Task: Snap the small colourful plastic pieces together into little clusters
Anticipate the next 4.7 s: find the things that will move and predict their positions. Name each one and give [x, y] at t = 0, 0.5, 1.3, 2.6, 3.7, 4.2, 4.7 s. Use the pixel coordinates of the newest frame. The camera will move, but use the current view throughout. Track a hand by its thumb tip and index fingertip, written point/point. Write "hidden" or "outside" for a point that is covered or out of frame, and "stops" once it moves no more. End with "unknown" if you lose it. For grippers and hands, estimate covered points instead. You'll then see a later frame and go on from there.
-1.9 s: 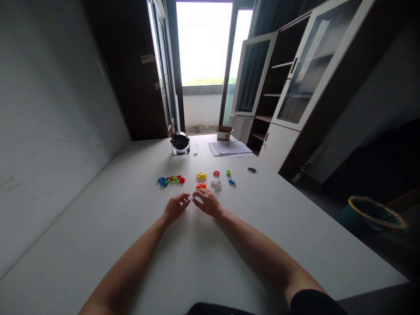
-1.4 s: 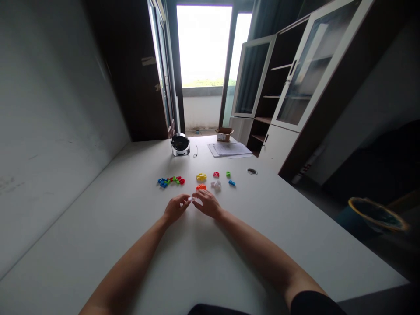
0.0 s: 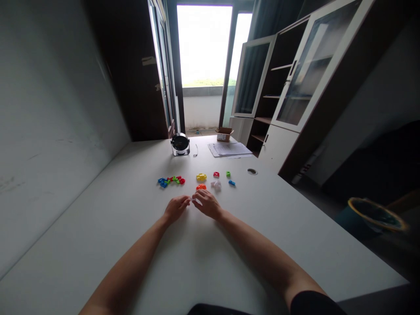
white plastic piece: [192, 199] [198, 190] [210, 190] [213, 188] hidden [215, 188] [215, 188]
left hand: [190, 199]/[191, 204] [189, 200]/[192, 200] [189, 202]/[192, 202] [188, 203]/[192, 203] [169, 192]/[170, 189] [166, 188]/[162, 182] [166, 185]/[166, 179]
right hand: [194, 201]/[193, 200] [201, 192]/[200, 193] [210, 188]/[211, 190] [212, 187]/[212, 188] [207, 189]/[207, 192] [190, 212]/[188, 213] [192, 210]/[190, 211]

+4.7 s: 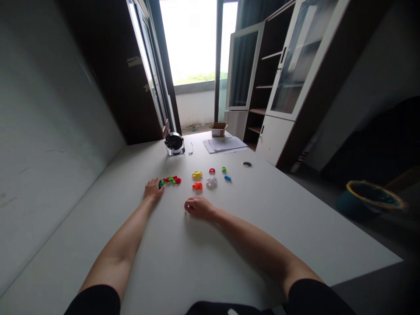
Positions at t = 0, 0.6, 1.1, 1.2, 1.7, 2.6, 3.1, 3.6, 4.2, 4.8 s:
blue plastic piece: [161, 186] [158, 188] [163, 190] [164, 191] [169, 193] [176, 186] [187, 190] stops
left hand: [163, 187]/[162, 181] [162, 188]/[160, 187] [164, 193]/[163, 187] [166, 194]/[166, 189] [165, 193]/[169, 190] [175, 189]/[176, 184] [187, 192]/[189, 189] [186, 191]/[190, 194] [187, 194]/[188, 191] [185, 192]/[187, 190]
right hand: [189, 209]/[187, 210] [190, 206]/[188, 208] [190, 205]/[188, 207] [190, 205]/[188, 207] [190, 205]/[189, 207] [192, 197]/[190, 195] [194, 194]/[189, 190] stops

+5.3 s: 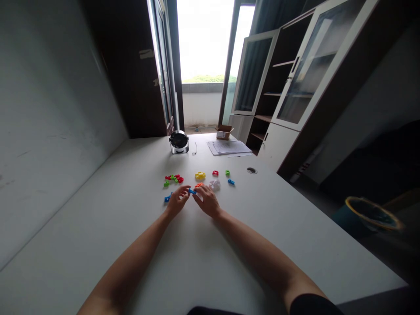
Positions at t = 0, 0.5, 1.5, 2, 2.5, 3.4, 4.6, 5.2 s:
left hand: [189, 194]/[191, 188] [190, 194]/[191, 191] [190, 194]/[190, 197] [190, 193]/[191, 191] [192, 197]/[194, 194] stops

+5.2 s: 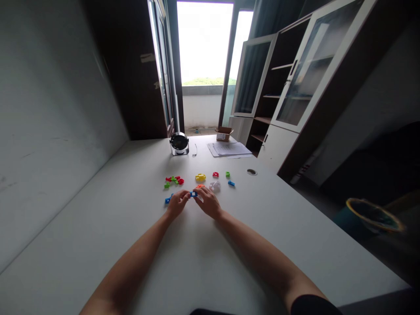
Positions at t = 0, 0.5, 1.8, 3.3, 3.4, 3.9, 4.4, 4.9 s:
blue plastic piece: [194, 194] [235, 177] [233, 182] stops
blue plastic piece: [167, 201] hidden hidden [184, 189] [187, 191] [192, 192] [194, 195] [195, 195]
blue plastic ring piece: [171, 197] hidden [177, 192] hidden hidden [176, 189] stops
left hand: [190, 194]/[192, 196] [177, 192]/[179, 191] [176, 197]/[179, 189] [184, 194]/[185, 189] [187, 195]/[188, 190] [191, 196]/[192, 193] stops
right hand: [196, 196]/[194, 191] [235, 179]/[237, 176] [236, 183]/[236, 182] [233, 180]/[231, 180] [227, 180]/[226, 179] [199, 196]/[194, 192] stops

